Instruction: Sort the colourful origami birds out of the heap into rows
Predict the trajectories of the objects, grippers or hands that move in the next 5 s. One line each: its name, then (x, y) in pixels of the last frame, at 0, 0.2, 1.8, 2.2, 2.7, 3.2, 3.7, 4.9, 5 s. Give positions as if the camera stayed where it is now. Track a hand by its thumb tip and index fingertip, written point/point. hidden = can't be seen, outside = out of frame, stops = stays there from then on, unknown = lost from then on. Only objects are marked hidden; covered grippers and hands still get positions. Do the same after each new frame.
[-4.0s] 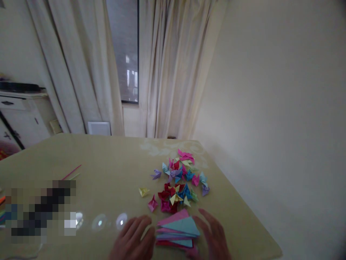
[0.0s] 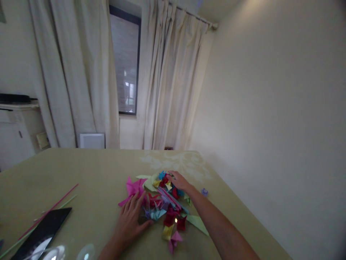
heap of colourful origami: (163, 201) (161, 204) (174, 199) (178, 187) (175, 185) (156, 179) (157, 176) stops
stack of folded paper triangles: (172, 200) hidden hidden hidden (167, 192) (161, 184) (134, 203) (145, 212) (146, 212)
large pale green origami: (150, 181) hidden (130, 198) (130, 198) (130, 198) (134, 191) (137, 189) stops
large bright pink origami: (134, 191) (137, 192) (170, 202) (182, 172) stops
left hand: (148, 217)/(144, 194) (148, 219)/(147, 197) (177, 245)/(181, 214) (185, 207)/(183, 189) (157, 181)/(155, 171) (133, 199)/(126, 188) (141, 201)/(142, 199) (148, 203)/(147, 206) (148, 203)/(147, 206)

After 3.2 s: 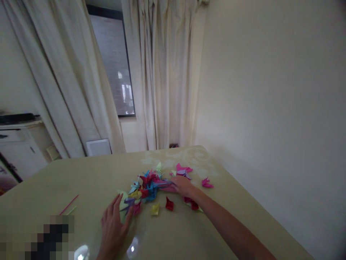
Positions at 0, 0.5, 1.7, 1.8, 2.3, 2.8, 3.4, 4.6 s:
heap of colourful origami: (147, 186) (143, 186) (143, 186) (143, 186) (143, 186) (143, 186) (143, 186) (154, 191)
stack of folded paper triangles: (165, 185) (135, 207) (145, 217) (145, 217) (155, 209) (150, 220) hidden hidden
large pale green origami: (122, 204) (103, 213) stops
lavender paper triangle: hidden hidden (144, 207) (144, 210) (122, 198) (117, 204) hidden (144, 209)
pink paper triangle: hidden hidden (137, 219) (136, 217) (116, 212) (109, 224) (109, 224) (145, 245)
left hand: (128, 208)/(122, 197) (136, 210)/(139, 206) (142, 214)/(143, 215) (142, 213)/(143, 216) (120, 204)/(119, 202) (145, 214)/(146, 215) (134, 177)/(135, 174) (153, 253)/(155, 217)
right hand: (171, 185)/(170, 185) (134, 220)/(134, 211) unknown

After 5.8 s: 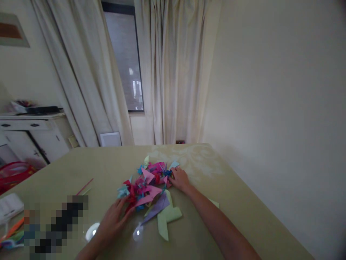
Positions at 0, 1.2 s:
left hand: (131, 209)/(132, 196) (130, 188)/(125, 178)
right hand: (169, 178)/(169, 172) (174, 175)/(178, 166)

